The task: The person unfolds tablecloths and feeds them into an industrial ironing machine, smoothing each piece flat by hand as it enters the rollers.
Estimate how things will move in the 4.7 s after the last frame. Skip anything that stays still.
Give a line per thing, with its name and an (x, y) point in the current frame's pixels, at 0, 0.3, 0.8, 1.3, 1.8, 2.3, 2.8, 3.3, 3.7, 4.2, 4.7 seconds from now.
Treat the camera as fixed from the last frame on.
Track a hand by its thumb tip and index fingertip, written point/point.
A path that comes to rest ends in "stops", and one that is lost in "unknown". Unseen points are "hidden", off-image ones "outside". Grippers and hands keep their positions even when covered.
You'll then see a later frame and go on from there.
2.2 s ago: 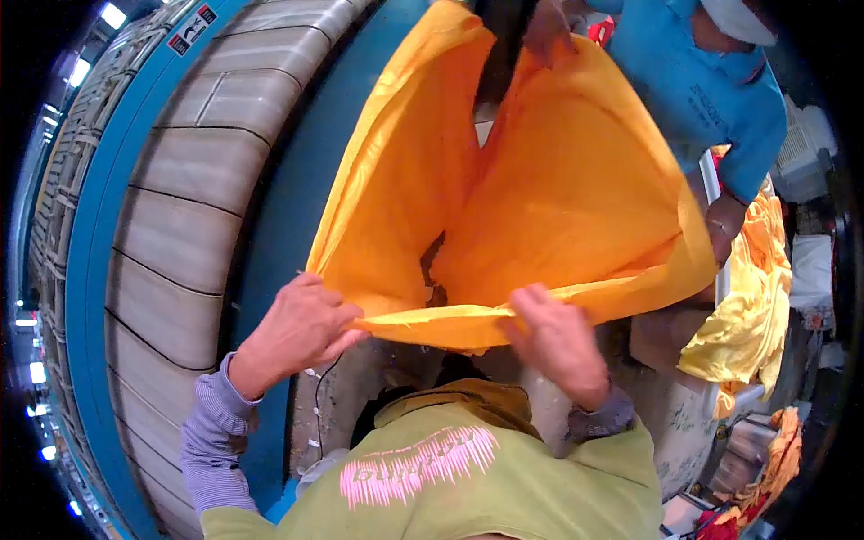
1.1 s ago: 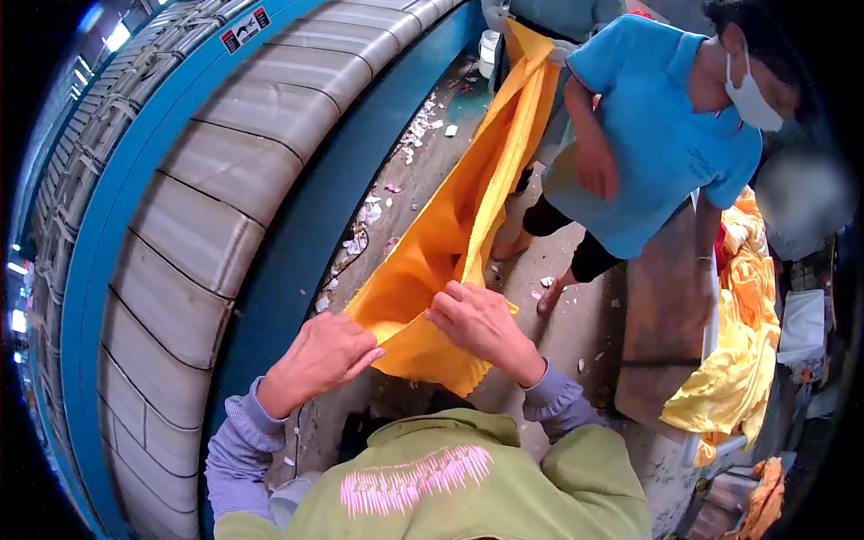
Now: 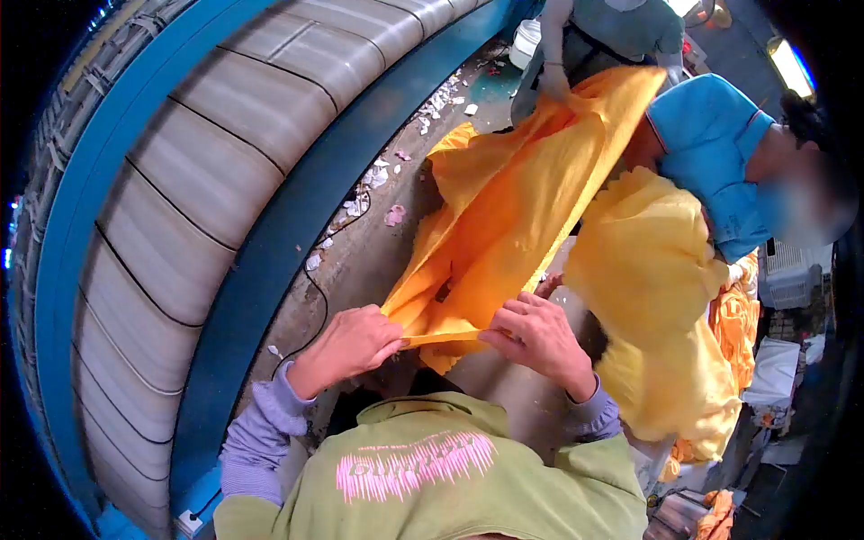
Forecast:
orange satin tablecloth: (502, 216) (476, 215) (462, 218) (424, 226) (395, 235) (333, 217) (268, 207) (254, 201) (233, 301) (245, 262) (291, 303)
left hand: (401, 347)/(387, 341) (387, 359)/(373, 348) (395, 386)/(388, 373) (360, 398)/(341, 398) (349, 428)/(336, 427) (278, 363)/(261, 332) (149, 261)/(156, 237) (275, 397)/(261, 396) (259, 441)/(249, 433) (201, 453)/(185, 434) (365, 442)/(369, 424)
right hand: (488, 337)/(504, 330) (460, 334)/(475, 327) (426, 360)/(439, 349) (405, 378)/(411, 364) (369, 377)/(330, 351) (236, 248)/(226, 233) (182, 165)/(177, 144) (165, 236)/(164, 194) (259, 316)/(246, 271) (179, 290)/(180, 252) (536, 410)/(552, 396)

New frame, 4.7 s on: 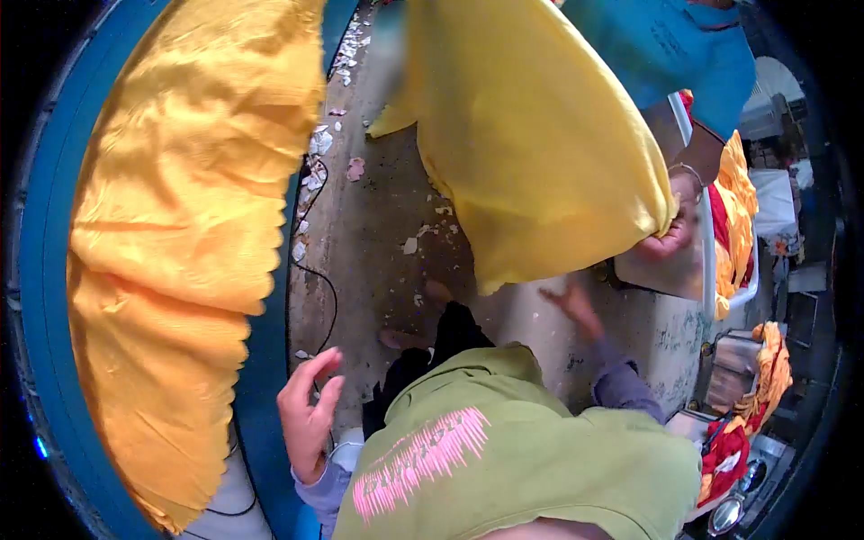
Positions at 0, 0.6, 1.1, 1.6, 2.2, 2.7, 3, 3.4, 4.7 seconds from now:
pale yellow scalloped tablecloth: (533, 142) (421, 145) (414, 200) (467, 135) (206, 164) (197, 174) (172, 211) (214, 193) (386, 51)
cream swirl-patterned tablecloth: hidden hidden hidden hidden (344, 395) (344, 395) (344, 395) (344, 395) (523, 79)
left hand: (338, 381)/(333, 355) (439, 262)/(389, 240) (344, 326)/(330, 289) (416, 338)/(381, 329) (219, 375)/(230, 345) (278, 319)/(279, 314) (255, 383)/(259, 368) (297, 371)/(295, 357) (451, 175)/(425, 163)
right hand: (546, 281)/(557, 259) (389, 225)/(380, 189) (467, 153)/(446, 151) (570, 170)/(562, 138) (194, 282)/(176, 241) (120, 365)/(111, 337) (200, 356)/(177, 325) (331, 298)/(321, 274) (467, 19)/(431, 14)

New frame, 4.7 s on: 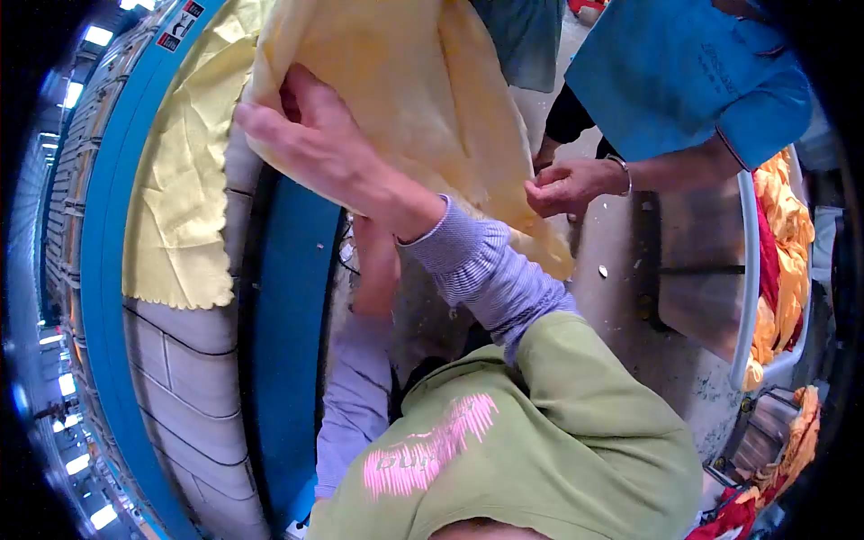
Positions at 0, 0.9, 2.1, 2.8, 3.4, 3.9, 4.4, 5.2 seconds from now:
cream swirl-patterned tablecloth: (412, 108) (434, 163) (249, 235) (216, 234) (218, 329) (221, 313) (241, 288) (241, 288)
golden yellow tablecloth: hidden hidden (369, 301) (369, 301) (369, 301) (369, 301) (369, 301) (533, 155)
left hand: (391, 206)/(378, 190) (362, 274)/(374, 268) (307, 322)/(303, 314) (290, 355)/(287, 347) (226, 480)/(230, 477) (301, 396)/(299, 390) (203, 468)/(197, 465) (435, 352)/(415, 301)
right hand: (244, 110)/(254, 95) (442, 265)/(429, 261) (294, 250)/(293, 226) (201, 346)/(198, 308) (226, 309)/(203, 277) (170, 329)/(160, 297) (512, 309)/(528, 298) (613, 232)/(640, 229)

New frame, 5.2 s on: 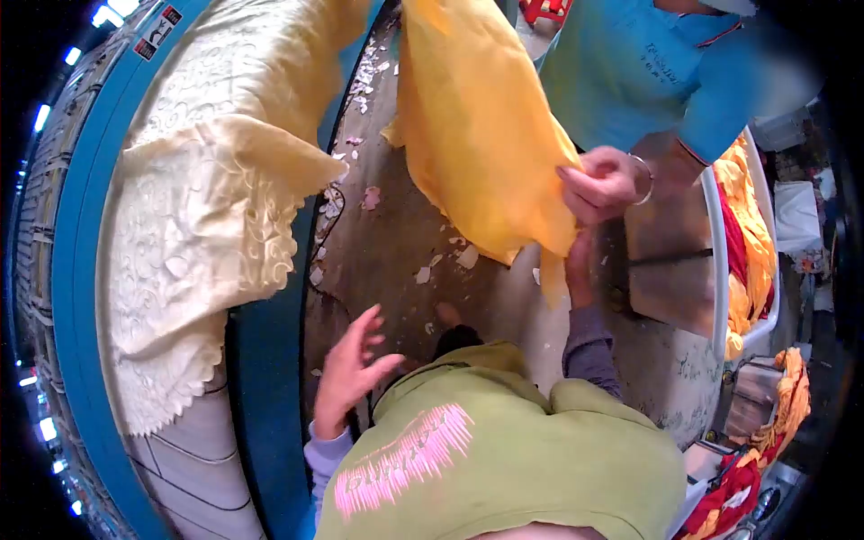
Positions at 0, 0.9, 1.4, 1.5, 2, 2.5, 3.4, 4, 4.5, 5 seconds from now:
golden yellow tablecloth: (479, 135) (347, 220) (257, 325) (256, 332) (136, 435) (149, 377) (165, 324) (243, 181) stops
light gold frayed tablecloth: hidden hidden hidden hidden hidden hidden (591, 144) (591, 144) (591, 144) (494, 181)
left hand: (398, 359)/(374, 308) (337, 319)/(325, 296) (374, 362)/(349, 326) (314, 359)/(304, 340) (208, 529)/(216, 522) (169, 451)/(175, 451) (270, 406)/(262, 396) (225, 474)/(219, 466) (338, 345)/(333, 328) (491, 316)/(449, 242)
right hand: (568, 225)/(595, 220) (362, 300)/(362, 293) (305, 349)/(303, 344) (291, 355)/(283, 345) (178, 464)/(180, 454) (180, 379)/(153, 338) (181, 336)/(165, 296) (403, 319)/(406, 300) (646, 297)/(667, 308) (487, 259)/(482, 243)

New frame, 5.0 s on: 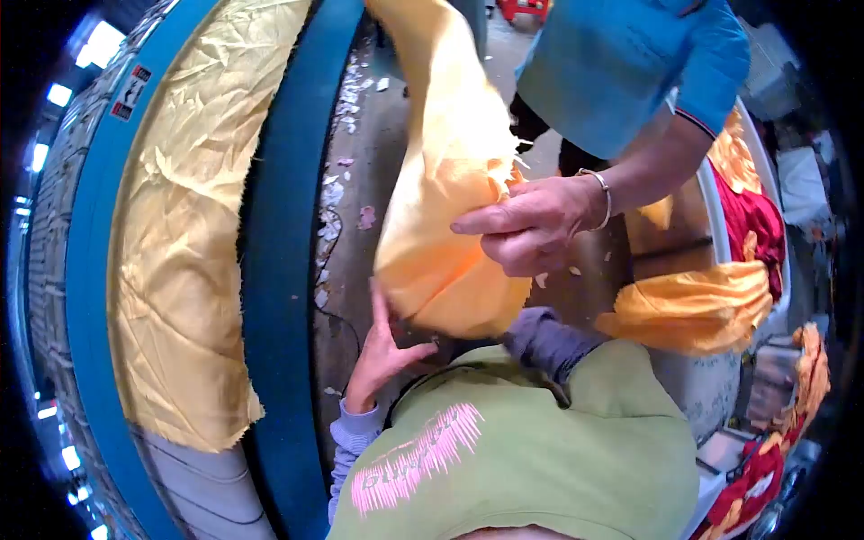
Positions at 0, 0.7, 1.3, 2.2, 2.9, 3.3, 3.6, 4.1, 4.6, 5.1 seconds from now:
light gold frayed tablecloth: (452, 196) (391, 218) (356, 268) (338, 273) (267, 373) (226, 347) (227, 302) (206, 323) (202, 318) (218, 233)
left hand: (432, 345)/(379, 275) (360, 319)/(316, 298) (372, 410)/(366, 408) (330, 356)/(329, 358) (274, 520)/(273, 510) (194, 470)/(192, 470) (289, 403)/(276, 393) (294, 435)/(281, 427) (263, 441)/(271, 440) (350, 370)/(328, 340)
right hand: (438, 282)/(439, 264) (349, 386)/(340, 369) (360, 283)/(360, 293) (410, 311)/(411, 283) (170, 350)/(131, 340) (211, 421)/(185, 395) (165, 397)/(148, 367) (225, 368)/(201, 339) (276, 356)/(256, 340) (575, 343)/(582, 340)

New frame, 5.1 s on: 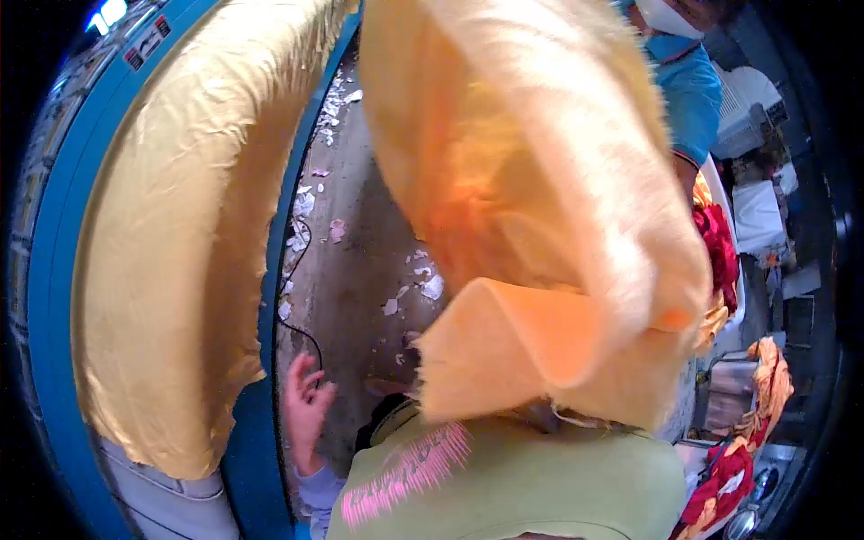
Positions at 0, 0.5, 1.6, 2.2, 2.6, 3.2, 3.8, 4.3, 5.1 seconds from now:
peach gold frayed tablecloth: (547, 216) (480, 195) (312, 253) (115, 322) (124, 333) (154, 341) (227, 224) stops
bright orange tablecloth: (470, 250) (470, 250) (470, 250) (470, 250) (470, 250) (470, 250) (470, 250) (391, 263) (429, 245)
left hand: (331, 388)/(305, 356) (514, 333)/(479, 259) (341, 375)/(323, 350) (234, 457)/(233, 442) (233, 444)/(230, 438) (253, 476)/(263, 477) (382, 362)/(353, 324) (249, 341)/(255, 321) (437, 302)/(394, 269)
right hand: (539, 361)/(545, 358) (530, 276)/(527, 275) (393, 293)/(391, 305) (113, 477)/(128, 475) (166, 430)/(136, 393) (237, 392)/(217, 372) (610, 287)/(614, 284) (494, 268)/(479, 265) (388, 393)/(373, 382)

